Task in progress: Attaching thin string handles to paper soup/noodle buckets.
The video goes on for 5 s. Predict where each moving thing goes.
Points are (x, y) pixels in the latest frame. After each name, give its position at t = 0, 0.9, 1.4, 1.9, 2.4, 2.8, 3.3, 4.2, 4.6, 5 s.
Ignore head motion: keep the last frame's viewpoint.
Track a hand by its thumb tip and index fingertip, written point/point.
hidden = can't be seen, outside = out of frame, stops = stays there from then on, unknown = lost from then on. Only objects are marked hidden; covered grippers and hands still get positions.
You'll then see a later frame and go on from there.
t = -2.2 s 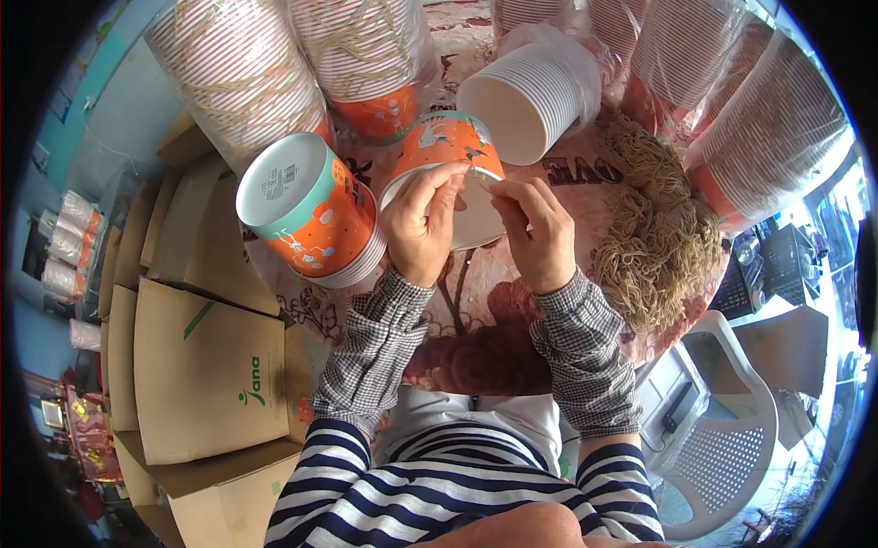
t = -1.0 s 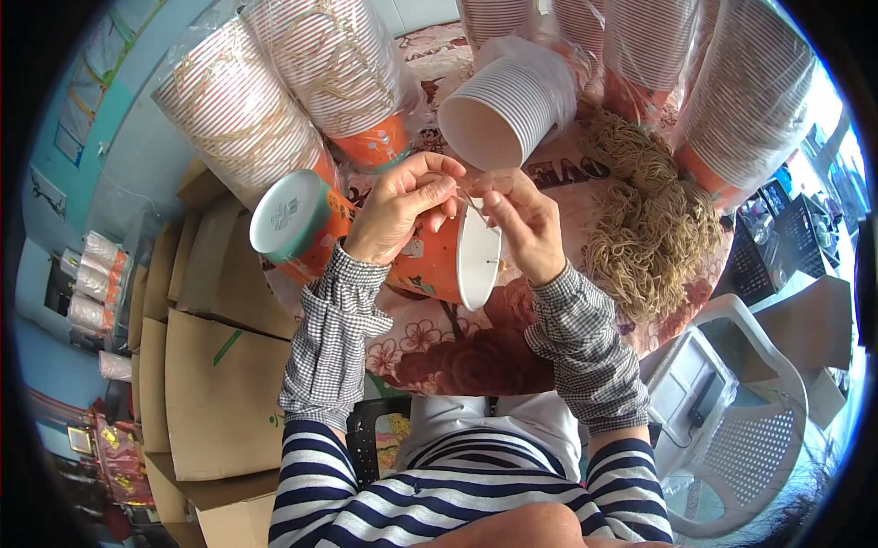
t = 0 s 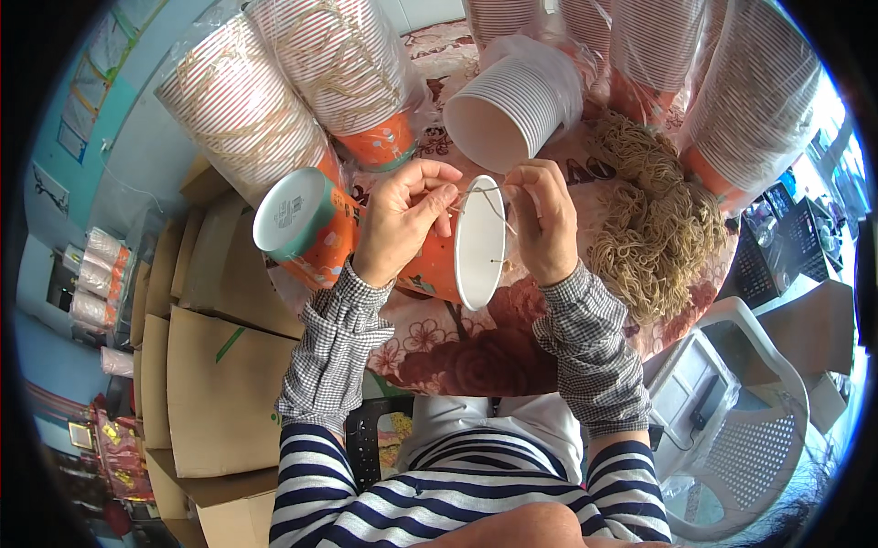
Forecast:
orange paper bucket with teal base: (444, 247) (453, 265) (457, 262) (456, 262) (454, 264) (452, 269) (455, 272) (453, 234) (446, 232) (446, 235)
thin tan string handle: (490, 200) (494, 224) (486, 225) (488, 230) (485, 231) (481, 234) (490, 232) (483, 232) (479, 236) (469, 240)
left hand: (454, 186)/(459, 180) (482, 208)/(485, 187) (470, 197)/(469, 175) (467, 201)/(464, 192) (466, 209)/(464, 198) (460, 202)/(471, 205) (470, 208)/(479, 209) (462, 206)/(457, 185) (473, 242)/(451, 235) (448, 229)/(449, 228)
right hand: (509, 187)/(514, 180) (492, 213)/(497, 199) (495, 199)/(485, 187) (483, 213)/(484, 205) (483, 213)/(485, 204) (477, 216)/(480, 206) (491, 210)/(483, 200) (482, 211)/(473, 200) (481, 216)/(470, 209) (476, 222)/(466, 213)

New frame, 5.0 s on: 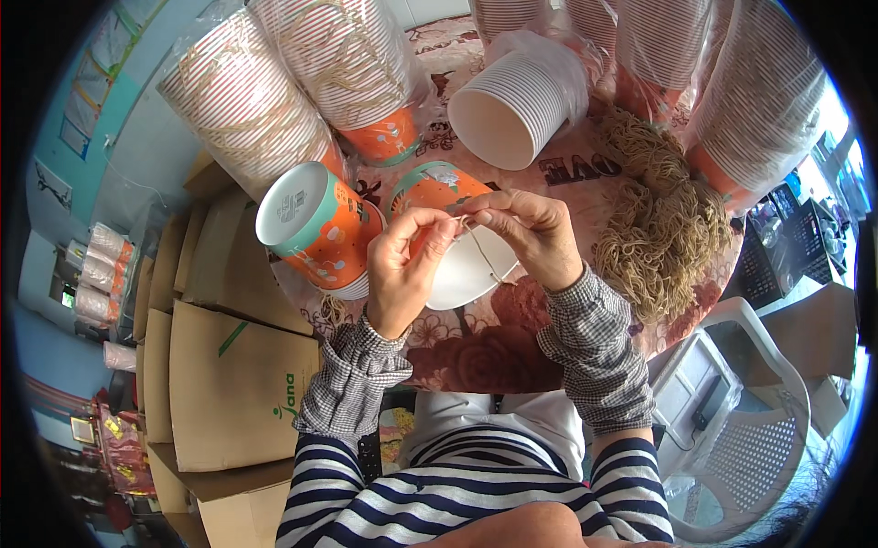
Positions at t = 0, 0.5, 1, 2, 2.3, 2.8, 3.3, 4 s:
orange paper bucket with teal base: (450, 230) (452, 228) (453, 222) (463, 224) (451, 232) (451, 233) (451, 232) (471, 250)
thin tan string handle: (473, 236) (475, 233) (483, 226) (482, 227) (474, 208) (480, 195) (509, 169) (475, 186)
left hand: (452, 224)/(453, 223) (451, 228)/(456, 221) (453, 238)/(449, 238) (476, 211)/(470, 207) (463, 209)/(460, 203) (451, 206)/(446, 201) (423, 179)/(418, 174) (464, 189)/(459, 185)
right hand: (480, 217)/(471, 208) (478, 217)/(474, 209) (492, 200)/(492, 196) (488, 206)/(485, 197) (472, 229)/(477, 215) (503, 199)/(506, 190) (545, 165)/(547, 163) (486, 209)/(478, 207)

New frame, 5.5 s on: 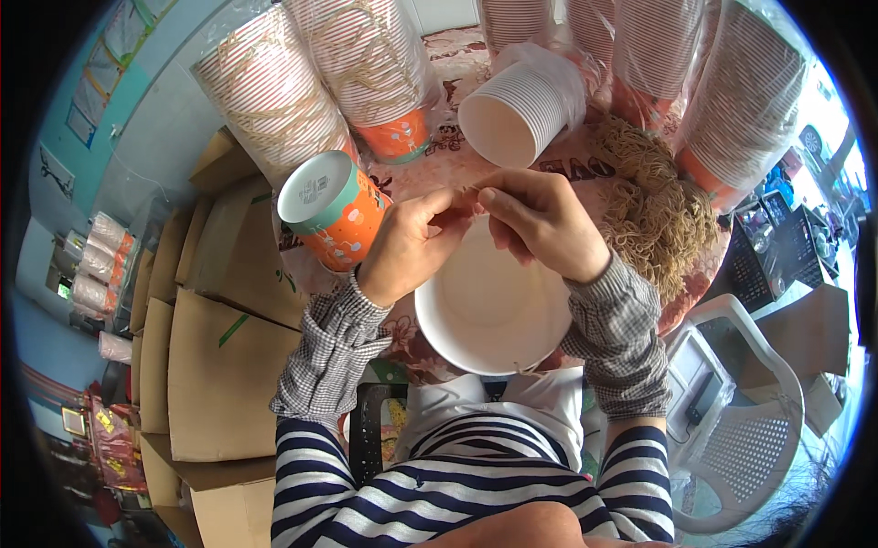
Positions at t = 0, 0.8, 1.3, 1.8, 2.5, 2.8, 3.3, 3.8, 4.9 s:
orange paper bucket with teal base: (491, 290) (476, 263) (478, 261) (471, 254) (322, 189) (334, 207) stops
thin tan string handle: (473, 192) (508, 242) (547, 264) (462, 178) hidden hidden hidden hidden hidden
left hand: (466, 220)/(477, 201) (454, 201)/(449, 206) (445, 192)/(442, 180) (466, 300)/(459, 294) (323, 254)/(338, 257) (296, 235)/(273, 216) (306, 215)/(291, 211) (312, 213)/(300, 210) (501, 221)/(498, 213)
right hand: (488, 194)/(481, 214) (481, 150)/(466, 152) (548, 206)/(536, 201) (535, 246)/(530, 239) (535, 250)/(528, 252) stops

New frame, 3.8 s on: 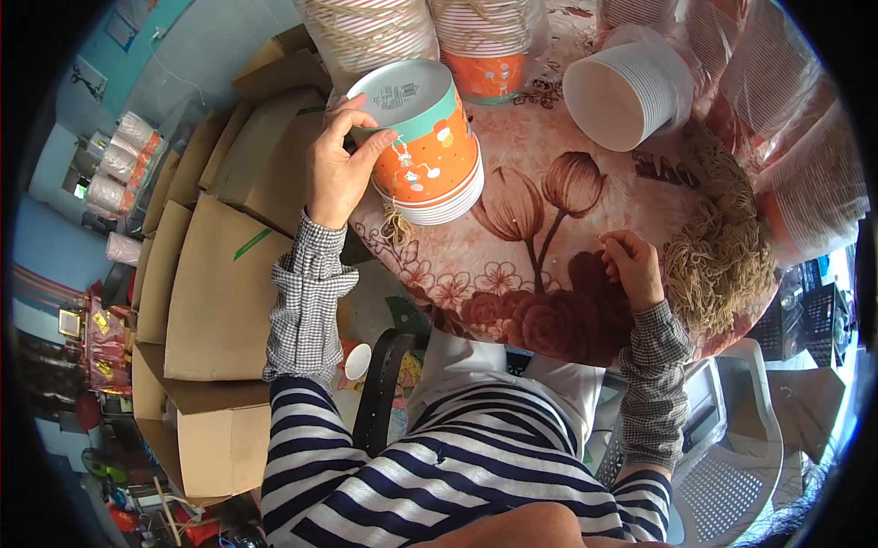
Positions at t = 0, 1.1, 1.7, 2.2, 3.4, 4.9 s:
orange paper bucket with teal base: (606, 103) (608, 105) (603, 107) (557, 126) stops
thin tan string handle: hidden hidden hidden hidden (635, 183) (613, 178)
left hand: (386, 133)/(372, 126) (583, 196)/(581, 187) (588, 204)/(590, 173) (566, 184)/(569, 168) (590, 181)/(567, 178) (588, 178)/(576, 154)

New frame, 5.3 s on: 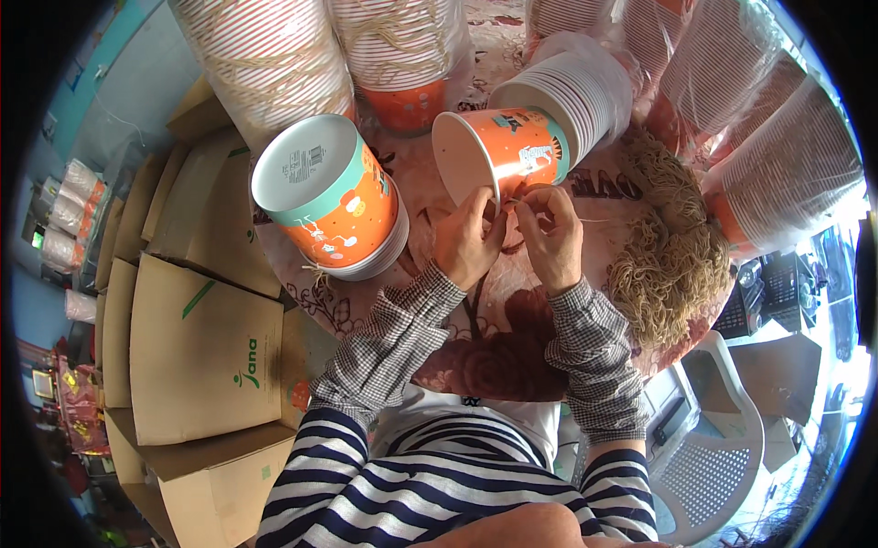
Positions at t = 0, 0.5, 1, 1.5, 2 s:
thin tan string handle: (546, 216) (542, 216) (541, 216) (523, 215) (524, 218)

